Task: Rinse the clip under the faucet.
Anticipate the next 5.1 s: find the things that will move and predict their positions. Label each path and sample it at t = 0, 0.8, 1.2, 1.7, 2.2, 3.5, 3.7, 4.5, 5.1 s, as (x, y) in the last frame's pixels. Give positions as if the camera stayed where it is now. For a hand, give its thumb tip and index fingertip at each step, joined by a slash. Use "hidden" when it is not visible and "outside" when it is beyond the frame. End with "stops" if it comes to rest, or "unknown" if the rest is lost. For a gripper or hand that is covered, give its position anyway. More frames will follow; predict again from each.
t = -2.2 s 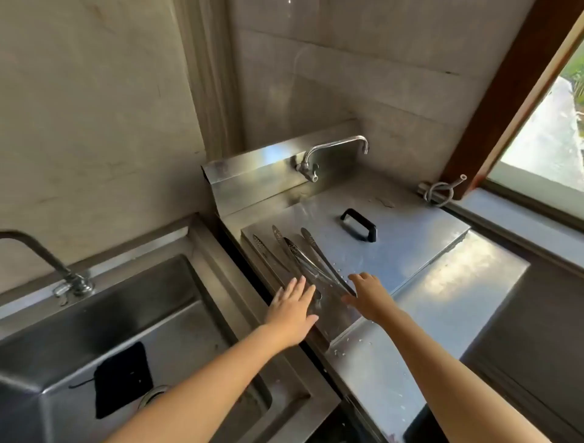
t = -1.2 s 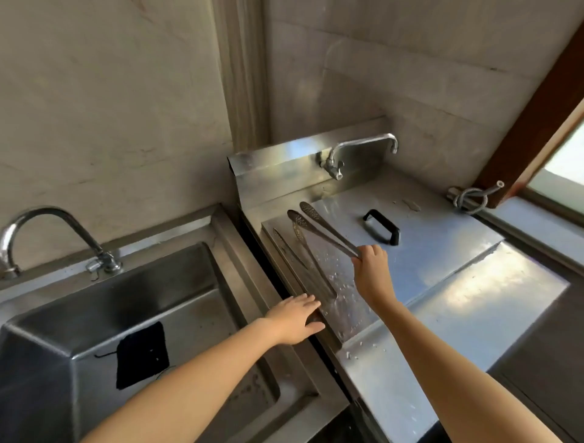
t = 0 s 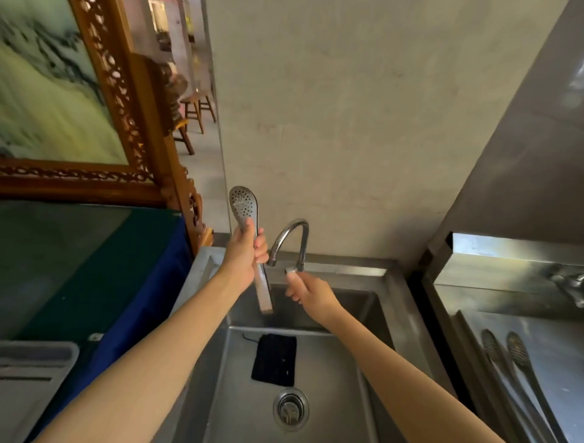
perforated steel tongs: (253, 248) (250, 313) (256, 327) (264, 320) (267, 322) (259, 314) (272, 316) (251, 318) (271, 300)
left hand: (249, 215)/(261, 231) (253, 293)/(259, 302) (259, 312)/(263, 320) (268, 305)/(273, 314) (271, 307)/(276, 315) (263, 296)/(261, 294) (260, 298)/(271, 303) (252, 297)/(259, 305) (278, 273)/(280, 274)
right hand: (287, 273)/(287, 294) (286, 285)/(290, 266) (296, 289)/(290, 265) (297, 286)/(289, 264) (296, 283)/(288, 263) (268, 269)/(269, 278) (276, 266)/(271, 278) (256, 275)/(260, 283) (293, 276)/(289, 285)

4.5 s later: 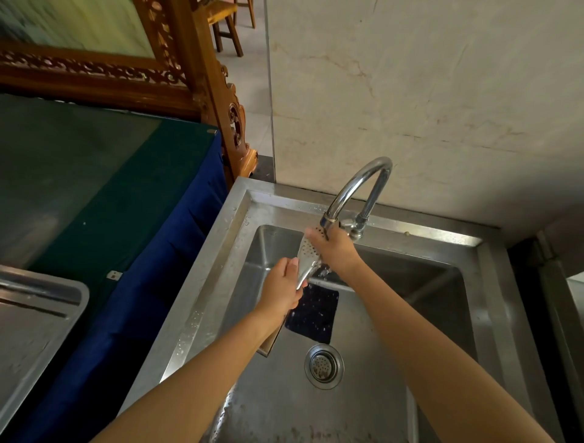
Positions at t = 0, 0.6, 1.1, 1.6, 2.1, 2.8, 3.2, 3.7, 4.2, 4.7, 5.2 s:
perforated steel tongs: (292, 290) (321, 272) (339, 261) (335, 293) (331, 285) (324, 303) (324, 310) (324, 303) (328, 304) (332, 298) (336, 294)
left hand: (296, 261)/(304, 271) (335, 234)/(338, 235) (348, 215)/(353, 214) (334, 232)/(339, 238) (329, 241)/(336, 243) (324, 264)/(329, 267) (318, 257)/(323, 262) (294, 253)/(304, 255) (319, 259)/(324, 263) (325, 260)/(330, 263) (335, 269)/(338, 270)
right hand: (304, 231)/(308, 241) (357, 241)/(347, 250) (330, 285)/(327, 302) (333, 321)/(331, 342) (331, 304)/(330, 326) (320, 326)/(319, 346) (320, 334)/(323, 351) (339, 321)/(332, 334) (330, 325)/(336, 338) (334, 318)/(340, 335) (337, 318)/(345, 335)

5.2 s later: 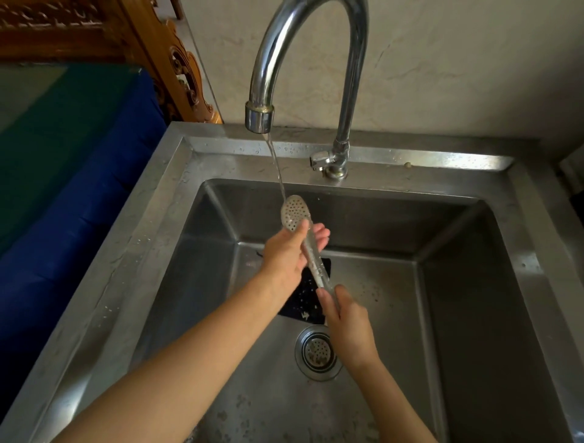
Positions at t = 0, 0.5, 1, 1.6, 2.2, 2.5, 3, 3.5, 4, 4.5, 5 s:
perforated steel tongs: (313, 258) (289, 247) (260, 232) (270, 230) (267, 230) (265, 237) (270, 236) (271, 213) (293, 182) (255, 163) (269, 146)
left hand: (309, 222)/(313, 223) (267, 225)/(269, 226) (242, 230)/(222, 243) (265, 225)/(280, 252) (245, 221)/(256, 266) (248, 224)/(267, 262) (253, 230)/(284, 257) (270, 206)/(284, 243) (305, 156)/(316, 182) (255, 139)/(275, 159) (290, 155)/(294, 152)
right hand: (318, 290)/(331, 313) (310, 254)/(316, 266) (269, 182)/(275, 197) (254, 196)/(274, 191) (277, 163)/(285, 174) (267, 174)/(268, 186) (292, 147)/(281, 173) (274, 172)/(271, 197) (302, 225)/(296, 238) (275, 217)/(274, 210) (296, 172)/(289, 202)

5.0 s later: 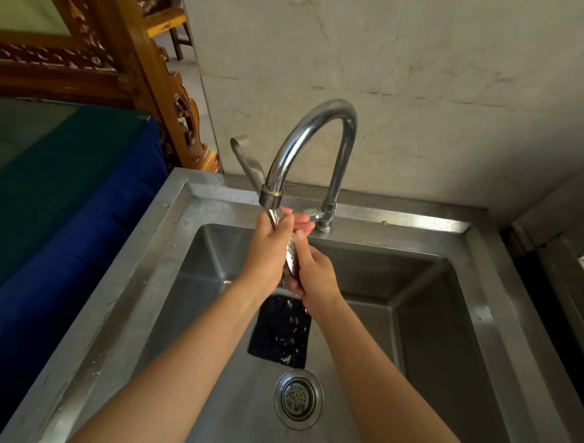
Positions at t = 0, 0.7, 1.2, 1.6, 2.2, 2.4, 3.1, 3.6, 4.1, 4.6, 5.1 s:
perforated steel tongs: (270, 206) (263, 209) (265, 201) (264, 203) (280, 234) (279, 226) (274, 238) (269, 237) (267, 293) (235, 394) (226, 413)
left hand: (288, 215)/(292, 213) (280, 209)/(283, 217) (279, 214)/(293, 215) (265, 207)/(284, 217) (281, 208)/(288, 238) (285, 200)/(286, 241) (278, 213)/(286, 241) (270, 212)/(285, 224) (280, 288)/(283, 291) (265, 404)/(264, 386) (258, 426)/(259, 401)
right hand: (293, 231)/(284, 255) (283, 233)/(265, 230) (282, 222)/(265, 235) (268, 245)/(265, 227) (274, 276)/(268, 297) (289, 278)/(276, 283) (299, 258)/(285, 259) (285, 275)/(284, 295) (317, 348)/(309, 349) (342, 410)/(347, 394) outside/(345, 426)

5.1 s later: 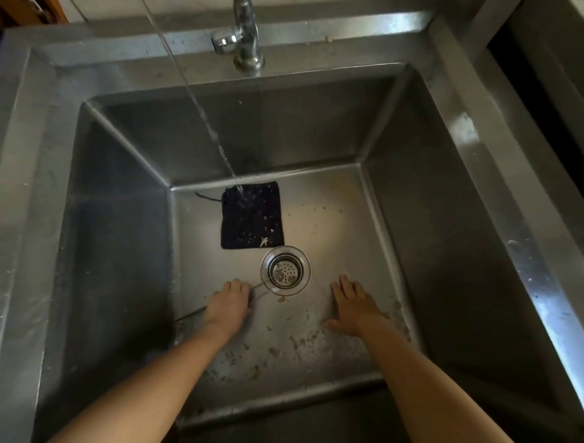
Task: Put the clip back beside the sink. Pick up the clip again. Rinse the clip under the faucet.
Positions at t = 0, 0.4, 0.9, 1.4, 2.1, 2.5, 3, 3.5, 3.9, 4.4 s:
perforated steel tongs: hidden outside outside outside outside hidden hidden (126, 181) (186, 190) (182, 186)
left hand: (252, 304)/(247, 285) (273, 287)/(262, 282) outside outside outside unknown
right hand: (322, 320)/(334, 278) (338, 308)/(347, 280) outside outside outside unknown

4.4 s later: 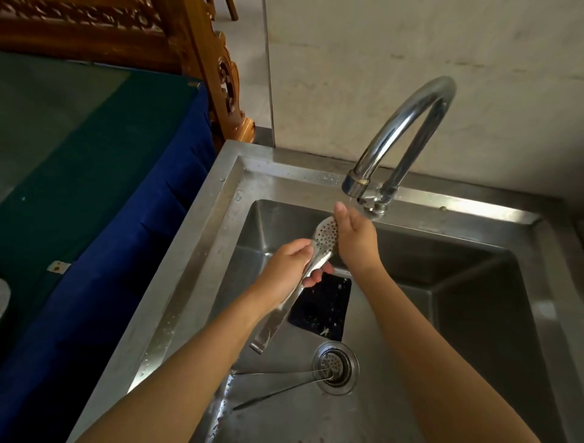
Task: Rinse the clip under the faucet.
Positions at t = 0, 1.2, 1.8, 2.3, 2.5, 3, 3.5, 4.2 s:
perforated steel tongs: (297, 283) (313, 255) (288, 256) (296, 253) (297, 255) (298, 260) (295, 266) (282, 255)
left hand: (311, 245)/(328, 252) (341, 198)/(336, 235) (273, 193)/(291, 239) (287, 188)/(301, 236) (290, 192)/(301, 240) (291, 198)/(306, 242) (290, 207)/(303, 248) (274, 198)/(281, 245)
right hand: (335, 204)/(334, 227) (373, 212)/(359, 210) (346, 221)/(331, 210) (358, 223)/(342, 214) (356, 224)/(340, 216) (333, 219)/(340, 219) (345, 220)/(338, 241) (303, 244)/(315, 216)

